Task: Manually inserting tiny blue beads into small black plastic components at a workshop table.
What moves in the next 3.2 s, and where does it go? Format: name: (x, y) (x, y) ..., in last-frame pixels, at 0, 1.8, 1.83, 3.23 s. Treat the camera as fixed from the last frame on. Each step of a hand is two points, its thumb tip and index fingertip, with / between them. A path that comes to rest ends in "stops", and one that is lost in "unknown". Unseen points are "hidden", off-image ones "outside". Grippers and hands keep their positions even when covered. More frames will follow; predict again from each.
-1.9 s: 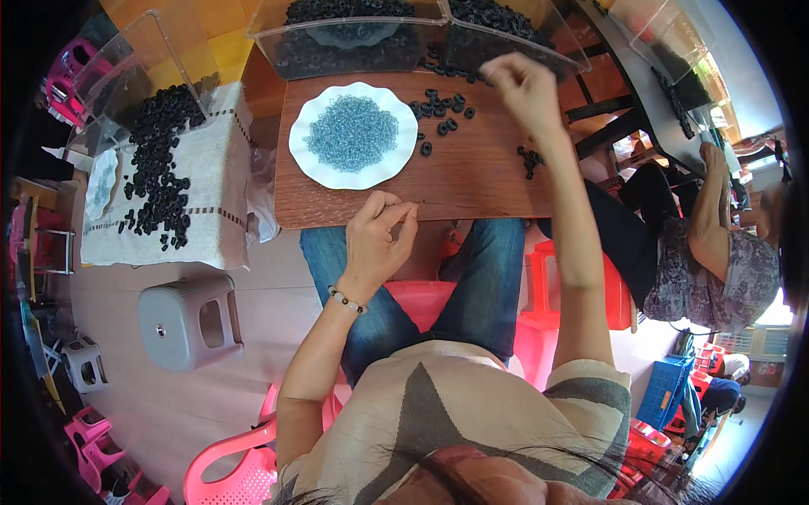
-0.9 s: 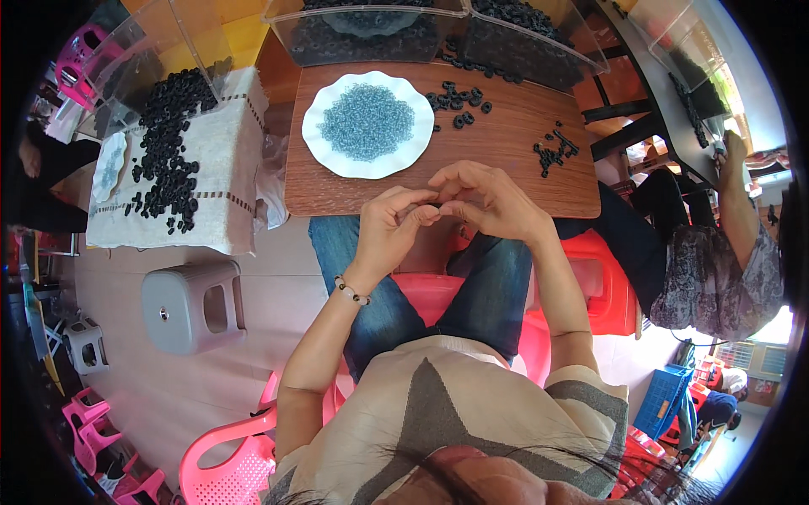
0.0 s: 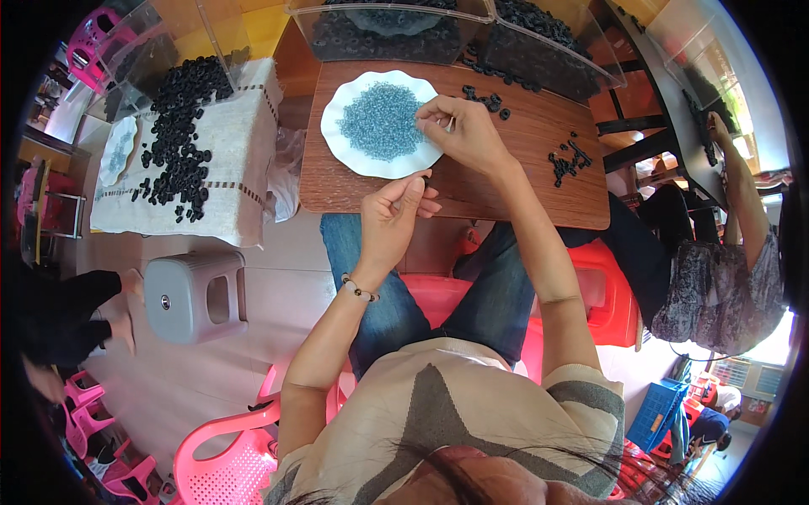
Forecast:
black plastic ring: (425, 182) (445, 196) (445, 196) (457, 203)
left hand: (422, 182)/(431, 173) (442, 202)/(445, 181) (442, 202)/(445, 181) (453, 211)/(456, 190)
right hand: (421, 127)/(419, 115) (458, 194)/(454, 180) (458, 197)/(453, 182) (486, 204)/(481, 193)

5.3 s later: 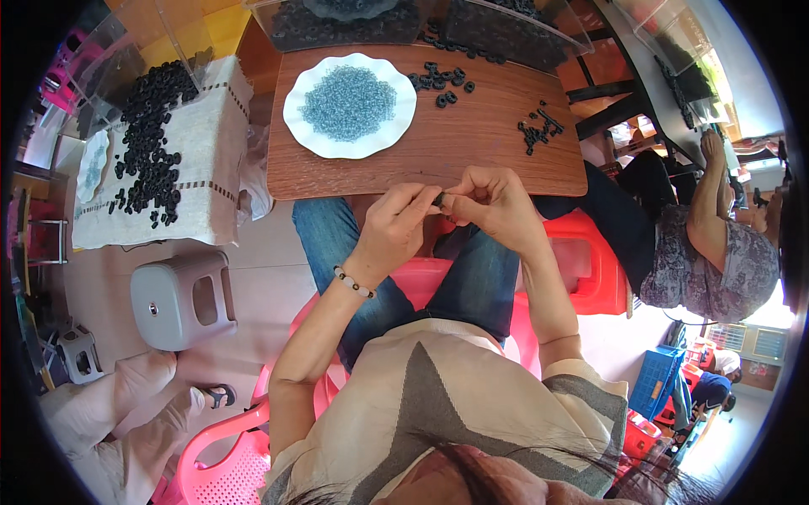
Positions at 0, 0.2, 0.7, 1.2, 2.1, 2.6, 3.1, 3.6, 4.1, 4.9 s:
black plastic ring: (437, 199) (441, 201) (443, 202) (429, 188) (428, 186) (528, 1) hidden hidden hidden hidden
black plastic ring: (441, 101) (441, 101) (441, 101) (441, 101) (441, 101) (441, 101) (443, 100) (418, 163) (400, 163) (380, 154)
small black plastic insert: (442, 199) (448, 201) (447, 202) (434, 187) (430, 185) hidden hidden hidden hidden hidden
left hand: (416, 203)/(436, 186) (423, 204)/(441, 188) (430, 208)/(443, 186) (424, 198)/(428, 175) (425, 199)/(427, 174) (416, 185)/(416, 176) (417, 189)/(414, 190) (414, 177)/(411, 156) (403, 172)/(408, 158) (391, 163)/(389, 148)
right hand: (445, 198)/(450, 204) (453, 202)/(454, 200) (459, 196)/(425, 194) (449, 175)/(416, 183) (439, 170)/(418, 187) outside (444, 110)/(440, 94) (429, 169)/(414, 158) (406, 148)/(395, 140) (375, 101)/(376, 97)

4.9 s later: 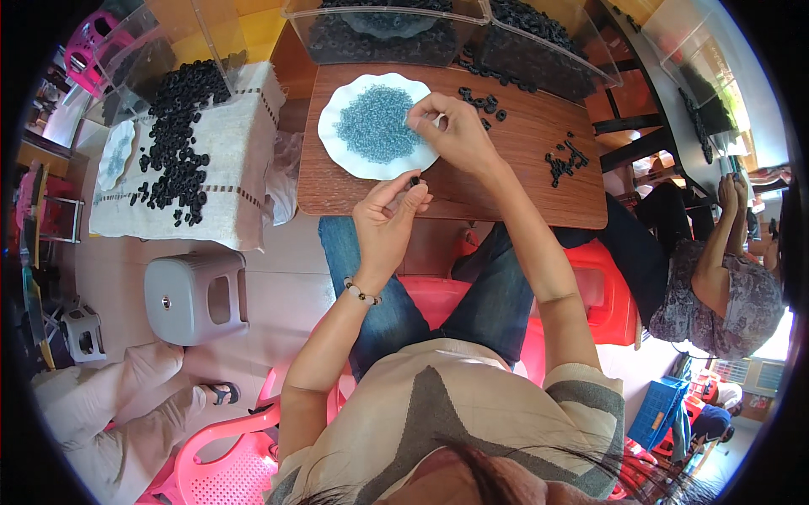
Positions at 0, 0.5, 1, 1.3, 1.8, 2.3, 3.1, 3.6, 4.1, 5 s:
black plastic ring: (415, 181) (377, 156) (381, 150) (373, 143) (378, 134) (379, 129) (397, 154) (425, 193) (452, 203) (458, 211)
left hand: (423, 187)/(421, 171) (384, 158)/(383, 143) (393, 150)/(389, 144) (387, 145)/(375, 132) (393, 134)/(385, 120) (394, 131)/(383, 119) (404, 163)/(399, 140) (428, 202)/(429, 179) (455, 214)/(451, 195) (448, 220)/(456, 196)
right hand: (410, 123)/(411, 119) (410, 114)/(406, 120) (396, 131)/(389, 139) (395, 124)/(392, 131) (397, 116)/(390, 129) (390, 116)/(393, 120) (415, 149)/(413, 146) (438, 191)/(436, 181) (478, 120)/(474, 109) (473, 210)/(462, 200)

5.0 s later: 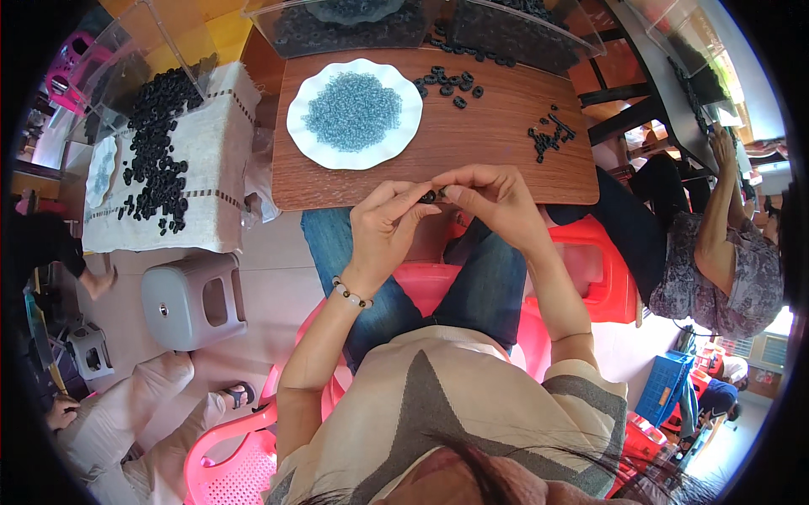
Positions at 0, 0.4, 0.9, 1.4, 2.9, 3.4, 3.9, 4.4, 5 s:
black plastic ring: (429, 197) (430, 202) (429, 205) (443, 214) outside hidden hidden hidden hidden
small black plastic insert: (440, 193) (437, 201) (442, 207) (448, 214) hidden hidden hidden hidden hidden
left hand: (424, 206)/(431, 181) (424, 210)/(434, 188) (414, 214)/(426, 193) (429, 222)/(440, 200) (349, 168)/(344, 180) (295, 158)/(275, 140) (313, 158)/(293, 138) (318, 148)/(301, 137) (322, 150)/(306, 139)
right hand: (449, 194)/(437, 185) (449, 204)/(446, 198) (440, 203)/(441, 201) (452, 212)/(421, 196) outside (453, 59)/(451, 54) (455, 3)/(448, 6) (345, 14)/(351, 22) (338, 33)/(357, 45)

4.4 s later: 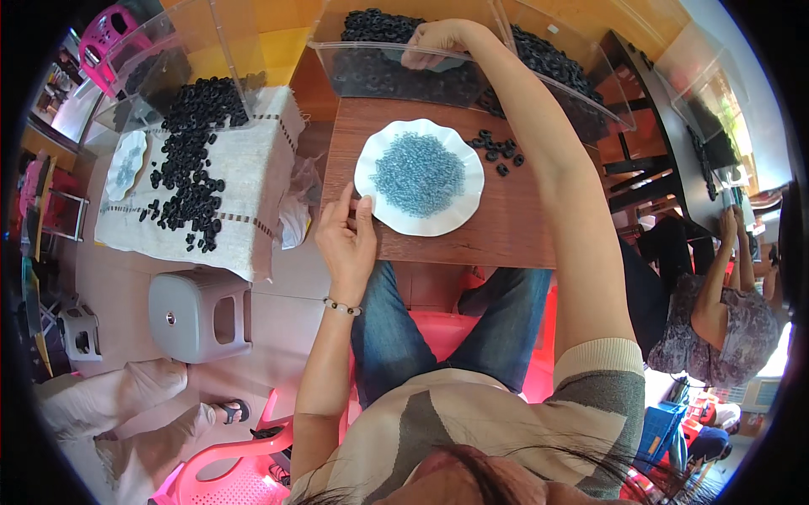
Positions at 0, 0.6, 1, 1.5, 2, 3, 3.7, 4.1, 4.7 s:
black plastic ring: hidden hidden hidden hidden hidden hidden (517, 197) (517, 194) (473, 257)
handful of black plastic parts: hidden hidden hidden hidden (430, 76) (496, 172) (490, 191) stops
left hand: (369, 198)/(351, 183) (372, 200)/(356, 185) (373, 201)/(356, 186) (375, 201)/(359, 186) (374, 203)/(358, 187) (362, 210)/(358, 197) (459, 264)/(460, 266) (463, 262)/(462, 258) (469, 269)/(468, 244)
right hand: (401, 60)/(405, 68) (393, 79)/(407, 93) (396, 66)/(393, 72) (386, 75)/(393, 94) (397, 84)/(421, 82) (528, 158)/(503, 164) (543, 182)/(534, 176) (523, 201)/(523, 190) (482, 252)/(481, 247)

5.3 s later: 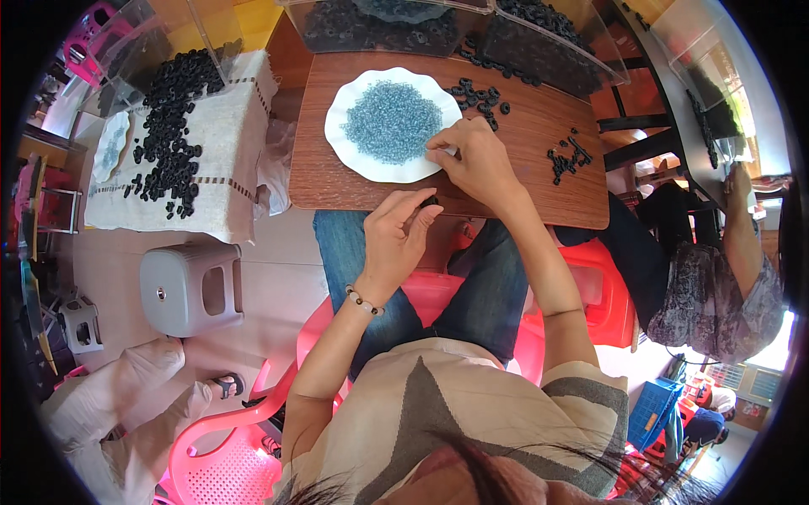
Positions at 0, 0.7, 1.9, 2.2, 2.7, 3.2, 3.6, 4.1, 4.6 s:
small black plastic insert: hidden hidden hidden hidden hidden (478, 133) (479, 129) (481, 137) (449, 205)
right hand: (436, 152)/(435, 145) (424, 138)/(419, 127) (438, 193)/(434, 182) (440, 202)/(442, 192) (453, 183)/(450, 179) (483, 140)/(486, 128) (481, 133)/(483, 126) (487, 138)/(483, 135) (458, 205)/(454, 200)

